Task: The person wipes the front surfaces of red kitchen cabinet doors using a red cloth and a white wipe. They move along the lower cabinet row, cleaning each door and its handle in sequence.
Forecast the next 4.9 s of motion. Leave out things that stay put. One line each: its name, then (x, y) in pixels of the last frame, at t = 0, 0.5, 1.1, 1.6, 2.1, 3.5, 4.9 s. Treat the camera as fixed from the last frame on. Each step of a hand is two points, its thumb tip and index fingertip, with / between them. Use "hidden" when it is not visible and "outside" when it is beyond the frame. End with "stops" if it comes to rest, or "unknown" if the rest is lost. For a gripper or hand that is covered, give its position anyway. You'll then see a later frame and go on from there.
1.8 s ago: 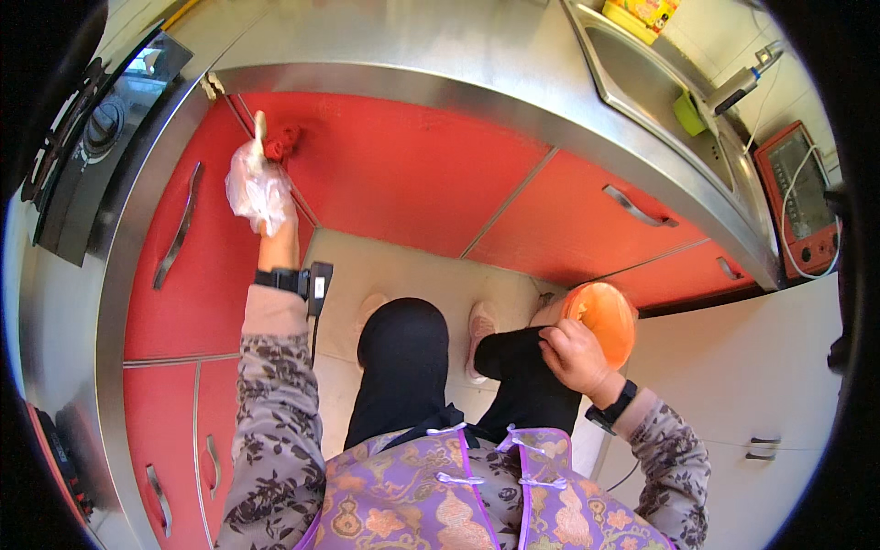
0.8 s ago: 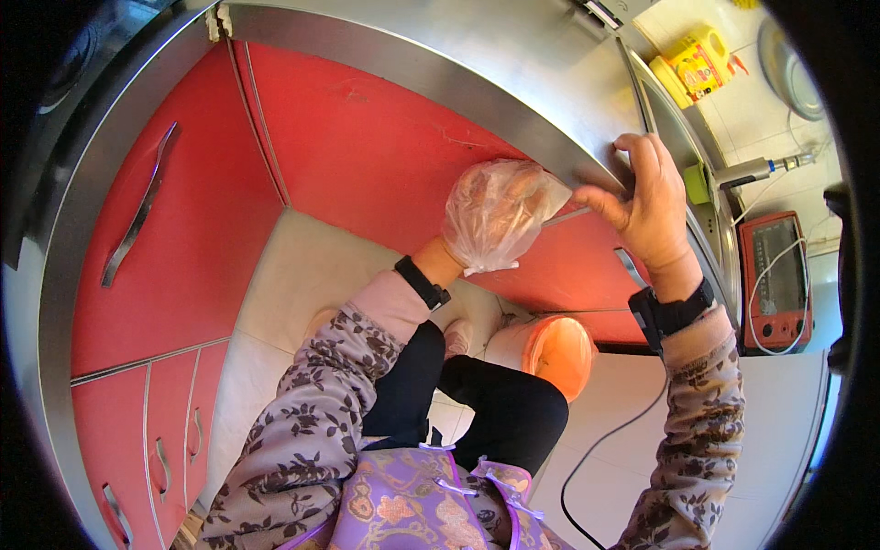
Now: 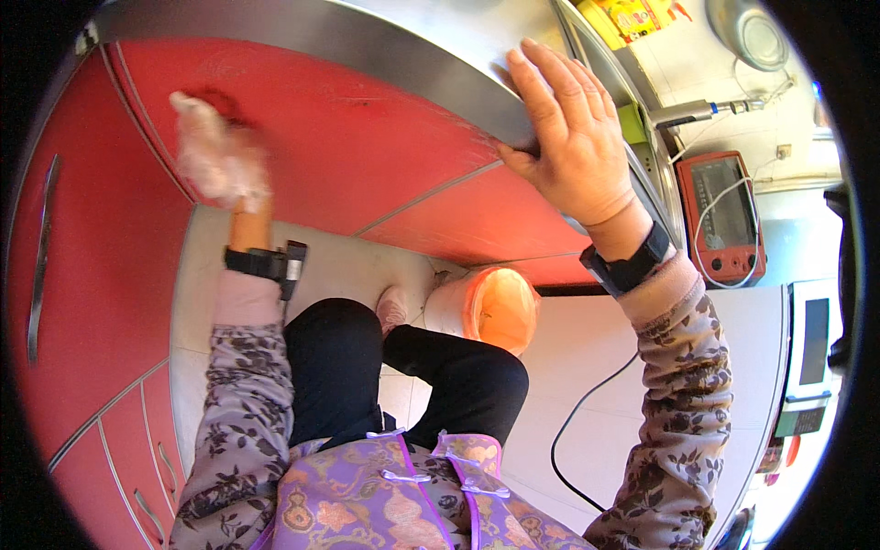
red cloth: (220, 107) (213, 127) (205, 151) (228, 209) (227, 113) (230, 207) (389, 144)
white wipe: (190, 110) (439, 143) (179, 155) (198, 214) (195, 106) hidden (372, 128)
left hand: (210, 115)/(191, 110) (414, 179)/(428, 146) (194, 149)/(191, 138) (202, 190)/(204, 193) (232, 121)/(207, 133) (216, 194)/(225, 188) (347, 173)/(349, 122)
right hand: (518, 143)/(512, 56) (562, 160)/(580, 85) (588, 170)/(618, 90) (572, 174)/(601, 87) (547, 141)/(557, 73) (583, 168)/(635, 80) (531, 122)/(558, 46)

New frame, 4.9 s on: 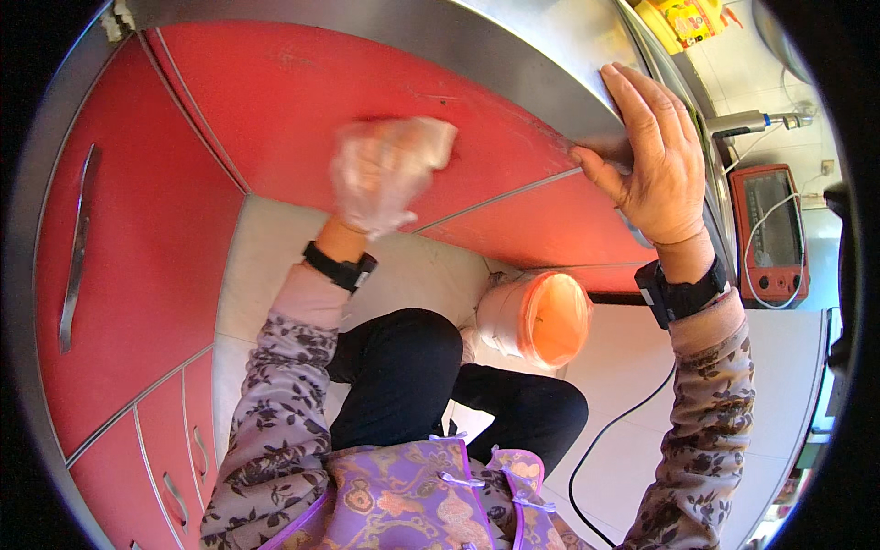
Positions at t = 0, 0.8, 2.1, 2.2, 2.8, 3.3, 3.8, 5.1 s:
red cloth: (448, 155) (452, 146) (394, 229) (397, 230) (322, 221) (370, 225) (326, 224) (420, 228)
white wipe: (432, 140) (492, 168) hidden hidden hidden hidden hidden hidden
left hand: (408, 183)/(409, 135) (483, 190)/(479, 152) (351, 225)/(365, 220) (366, 232)/(372, 224) (308, 206)/(311, 201) (356, 213)/(356, 210) (302, 211)/(311, 203) (382, 211)/(397, 208)
right hand: (584, 143)/(606, 68) (573, 134)/(602, 51) (597, 137)/(633, 47) (598, 138)/(634, 47) (648, 173)/(713, 78) (670, 188)/(742, 108) (703, 225)/(776, 164) (601, 137)/(649, 58)

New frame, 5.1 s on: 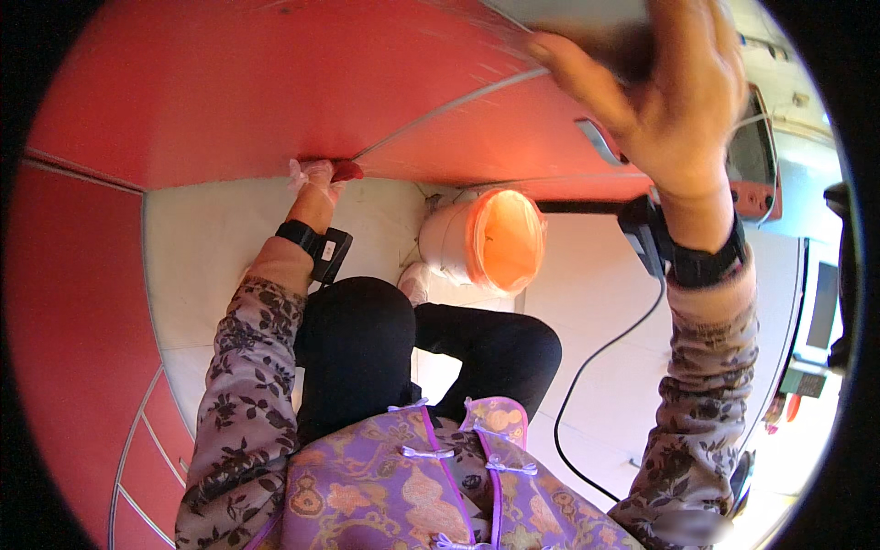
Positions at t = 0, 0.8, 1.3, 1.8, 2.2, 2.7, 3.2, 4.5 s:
red cloth: (342, 170) (400, 146) (374, 111) (506, 206) (520, 220) (546, 249) (508, 233) (494, 267)
white wipe: hidden hidden hidden (471, 222) (480, 237) (481, 204) (524, 189) (500, 223)
left hand: (298, 162)/(314, 154) (388, 157)/(390, 136) (362, 100)/(354, 93) (480, 182)/(493, 174) (499, 200)/(507, 188) (475, 192)/(474, 171) (475, 181)/(501, 190) (484, 249)/(494, 227)
right hand: (545, 28)/outside (510, 131)/(532, 71) (552, 320)/(557, 304) (545, 246)/(520, 227) (533, 240)/(524, 225) (567, 244)/(562, 228) (520, 240)/(519, 228) (517, 251)/(497, 238)

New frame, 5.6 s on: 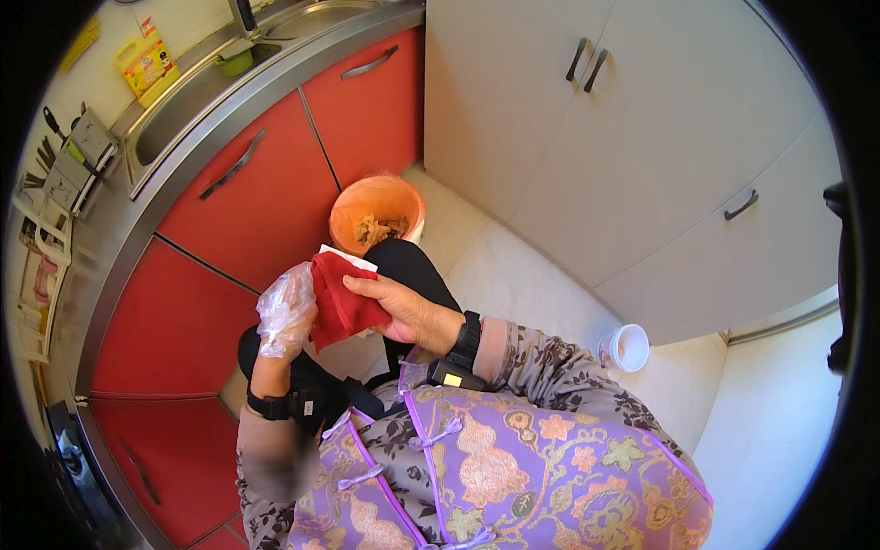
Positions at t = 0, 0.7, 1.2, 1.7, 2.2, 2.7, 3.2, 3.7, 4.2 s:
red cloth: (344, 297) (336, 298) (336, 318) (375, 225) (309, 89) (348, 89) (361, 112) (373, 118) (347, 182)
white wipe: (351, 257) (348, 256) (351, 280) (404, 198) (333, 76) (366, 86) (379, 107) (387, 117) (361, 170)
left hand: (313, 296)/(311, 274) (302, 292)/(304, 270) (299, 318)/(296, 300) (215, 303)/(209, 285) (277, 307)/(277, 296) (307, 341)/(299, 316) (306, 399)/(296, 372) (335, 392)/(329, 356) (358, 402)/(356, 365)
right hand: (348, 277)/(330, 271) (342, 270)/(328, 270) (346, 292)/(334, 292) (392, 197)/(381, 192) (295, 107)/(326, 69) (330, 114)/(368, 79) (352, 110)/(382, 99) (356, 127)/(384, 105) (345, 170)/(344, 166)

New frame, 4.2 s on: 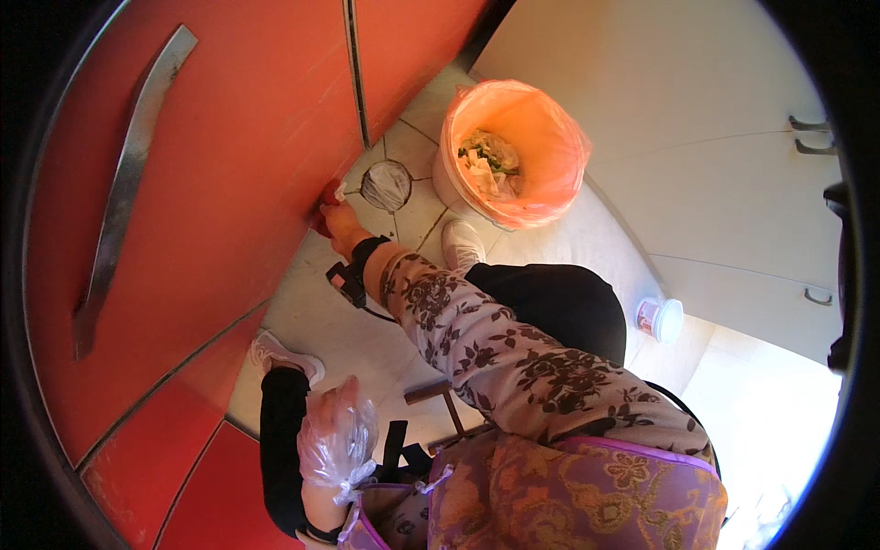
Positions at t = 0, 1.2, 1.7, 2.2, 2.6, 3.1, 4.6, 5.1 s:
red cloth: (327, 206) (199, 275) (268, 155) (226, 257) (223, 208) (188, 247) (252, 191) (228, 199)
white wipe: (338, 192) (202, 267) (287, 131) (236, 222) (227, 178) (185, 240) (262, 161) (233, 173)
left hand: (356, 426)/(348, 396) (340, 393)/(333, 374) (337, 381)/(335, 370) (330, 375)/(329, 374) (335, 384)/(331, 385) (336, 368)/(333, 367) (335, 386)/(333, 386) (336, 383)/(334, 383)
right hand: (323, 197)/(322, 190) (223, 281)/(202, 262) (270, 161)/(275, 140) (229, 245)/(227, 225) (224, 206)/(217, 183) (206, 259)/(182, 246) (236, 204)/(249, 171) (212, 230)/(231, 193)

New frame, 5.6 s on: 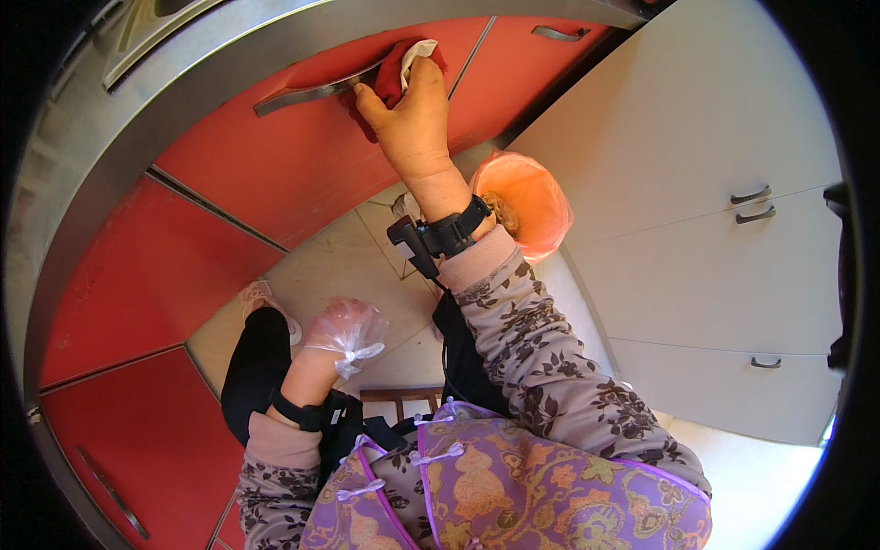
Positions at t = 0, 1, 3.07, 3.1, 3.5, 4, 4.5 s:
red cloth: (390, 80) (393, 78) (380, 147) (394, 140) (500, 79) (520, 90) (459, 158)
white wipe: (417, 56) (416, 55) (422, 132) (437, 125) (514, 82) (533, 96) (487, 155)
left hand: (371, 334)/(364, 324) (378, 332)/(375, 319) (359, 309)/(357, 278) (359, 306)/(358, 276) (375, 338)/(368, 296) (360, 391)/(354, 357) (398, 418)/(402, 369)
right hand: (353, 94)/(402, 72) (367, 89)/(403, 66) (411, 127)/(411, 117) (424, 120)/(424, 110) (479, 89)/(511, 79) (493, 108)/(536, 91) (469, 153)/(475, 139)

